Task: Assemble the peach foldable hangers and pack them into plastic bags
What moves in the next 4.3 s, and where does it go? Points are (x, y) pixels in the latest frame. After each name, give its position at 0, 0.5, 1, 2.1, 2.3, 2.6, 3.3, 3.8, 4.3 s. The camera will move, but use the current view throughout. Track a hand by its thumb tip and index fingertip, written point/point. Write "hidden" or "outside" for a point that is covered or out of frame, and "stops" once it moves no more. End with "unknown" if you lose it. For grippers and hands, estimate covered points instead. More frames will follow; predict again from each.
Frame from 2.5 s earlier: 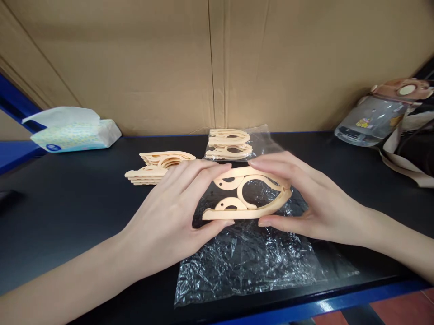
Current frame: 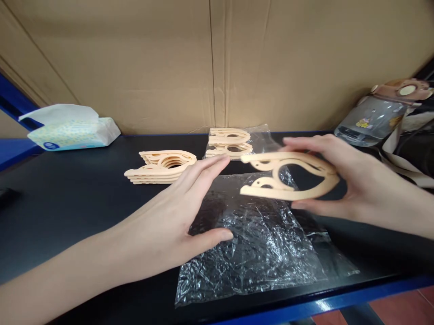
peach folded hanger: (290, 176) (333, 193) (289, 202) (244, 203) (238, 204) (235, 202) (231, 198) stops
clear plastic bag: (252, 237) (256, 239) (264, 244) (266, 243) (264, 242) (263, 242) (258, 234) stops
left hand: (226, 225)/(232, 159) (202, 243)/(215, 189) (207, 249)/(219, 191) (220, 253)/(212, 181) (221, 254)/(216, 183) (222, 253)/(218, 186) (218, 246)/(221, 188) (163, 188)/(165, 145) (164, 170)/(158, 146)
right hand: (293, 204)/(280, 147) (335, 204)/(316, 166) (297, 224)/(277, 177) (278, 203)/(264, 175) (270, 205)/(260, 175) (266, 205)/(260, 178) (285, 189)/(272, 183) (297, 178)/(288, 173) (296, 180)/(287, 175)

